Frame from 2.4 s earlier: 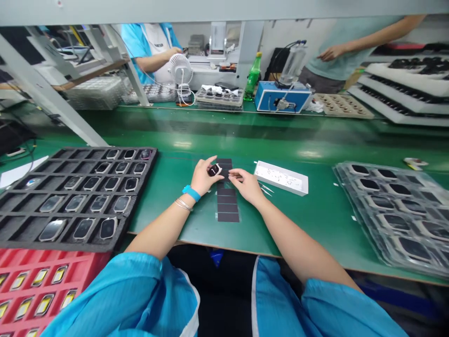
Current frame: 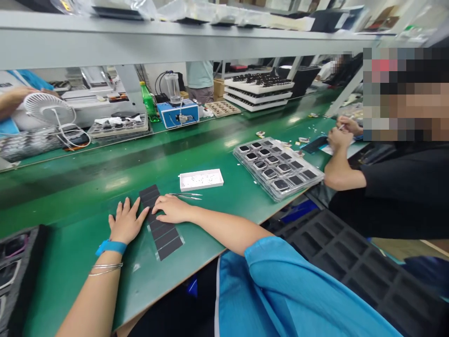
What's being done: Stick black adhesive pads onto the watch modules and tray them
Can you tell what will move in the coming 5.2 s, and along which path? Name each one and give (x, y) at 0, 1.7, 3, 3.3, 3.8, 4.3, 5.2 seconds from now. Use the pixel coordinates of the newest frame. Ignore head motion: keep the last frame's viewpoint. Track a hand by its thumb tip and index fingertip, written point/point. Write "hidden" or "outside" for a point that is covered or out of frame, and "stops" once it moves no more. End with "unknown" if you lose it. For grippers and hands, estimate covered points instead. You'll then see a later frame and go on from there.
silver smartwatch module: (260, 134) hidden (140, 213) (131, 210) (138, 208) stops
left hand: (146, 208)/(139, 199) (148, 215)/(142, 202) (142, 209)/(148, 196) (145, 213)/(146, 198) (152, 214)/(146, 199) stops

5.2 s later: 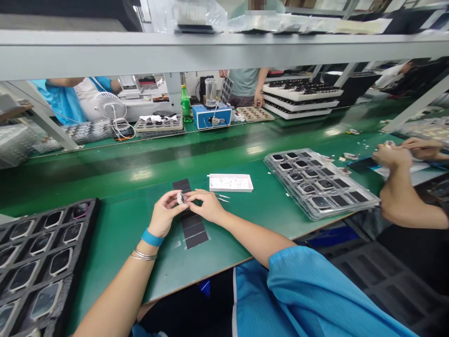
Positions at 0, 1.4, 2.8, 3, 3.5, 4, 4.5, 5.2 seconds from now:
left hand: (188, 205)/(181, 192) (182, 200)/(175, 191) (182, 201)/(176, 193) (182, 202)/(176, 193) (182, 202)/(175, 193) (182, 202)/(175, 193) (180, 202)/(173, 192) (185, 207)/(177, 194)
right hand: (186, 204)/(184, 205) (222, 178)/(220, 181) (196, 194)/(193, 195) (196, 195)/(193, 195) (196, 196)/(192, 196) (195, 196)/(192, 197) (190, 197)/(188, 197) (188, 201)/(190, 201)

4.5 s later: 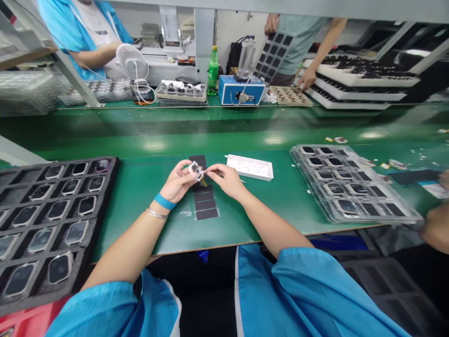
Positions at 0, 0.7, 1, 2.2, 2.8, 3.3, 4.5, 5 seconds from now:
silver smartwatch module: (196, 171) (200, 176) (194, 169) (190, 175) (187, 176) (187, 175) (194, 184) (195, 182)
left hand: (198, 175)/(191, 164) (203, 181)/(195, 167) (196, 173)/(189, 164) (193, 172)/(191, 169) (190, 170)/(187, 168) (190, 171)/(186, 170) (198, 178)/(198, 176) (199, 178)/(200, 174)
right hand: (207, 173)/(205, 173) (205, 176)/(206, 176) (199, 184)/(200, 178) (201, 170)/(199, 167) (199, 181)/(198, 182) (198, 182)/(198, 183) (198, 182)/(201, 180) (199, 173)/(201, 171)

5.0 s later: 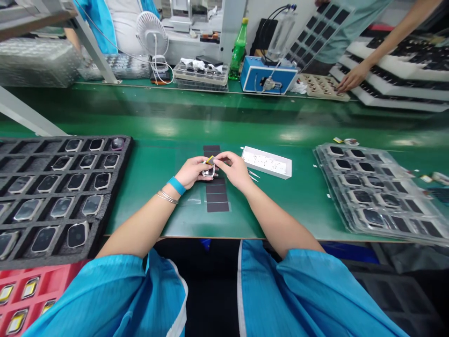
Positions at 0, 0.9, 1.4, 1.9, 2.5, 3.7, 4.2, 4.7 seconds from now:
silver smartwatch module: (208, 170) (207, 162) (210, 162) (209, 161) (195, 148) hidden hidden hidden
silver smartwatch module: (350, 142) (350, 142) (350, 142) (350, 142) (350, 142) (350, 142) (350, 142) (328, 126)
left hand: (212, 167)/(214, 162) (210, 161)/(212, 154) (216, 163)/(215, 155) (216, 162)/(215, 157) (201, 152)/(198, 139) unknown
right hand: (213, 161)/(215, 160) (211, 166)/(208, 165) (209, 167)/(209, 153) (208, 168)/(209, 153) (213, 160)/(215, 149) (209, 164)/(210, 160) (246, 131)/(242, 127) unknown

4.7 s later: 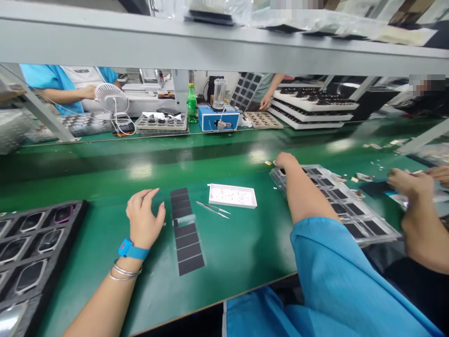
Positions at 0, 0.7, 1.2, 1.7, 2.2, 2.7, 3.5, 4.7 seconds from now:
silver smartwatch module: (270, 164) (255, 156) (166, 227) (168, 223) (172, 222) (172, 219) (161, 218) (173, 230)
left hand: (161, 203)/(158, 190) (164, 203)/(163, 192) (174, 217)/(186, 212) (182, 229)/(178, 206) (185, 231)/(177, 206) (180, 225)/(176, 200) (168, 214)/(167, 197) (183, 215)/(184, 212)

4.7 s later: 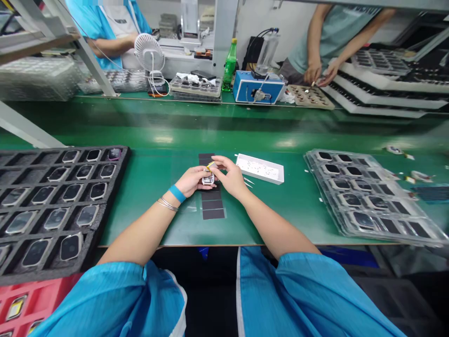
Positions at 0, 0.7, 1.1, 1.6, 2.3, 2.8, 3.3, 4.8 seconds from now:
silver smartwatch module: (208, 178) (196, 169) (195, 169) (202, 173) (205, 178) (205, 177) (208, 175) (208, 171)
left hand: (212, 173)/(213, 171) (199, 163)/(197, 163) (199, 164)/(197, 163) (206, 167)/(205, 166) (211, 172)/(211, 171) (210, 172)/(211, 169) (213, 179)/(215, 171) (211, 168)/(212, 161)
right hand: (212, 167)/(210, 158) (203, 179)/(202, 179) (203, 177)/(202, 180) (211, 172)/(214, 174) (209, 178)/(214, 172) (210, 177)/(214, 169) (214, 167)/(214, 168) (211, 173)/(212, 156)

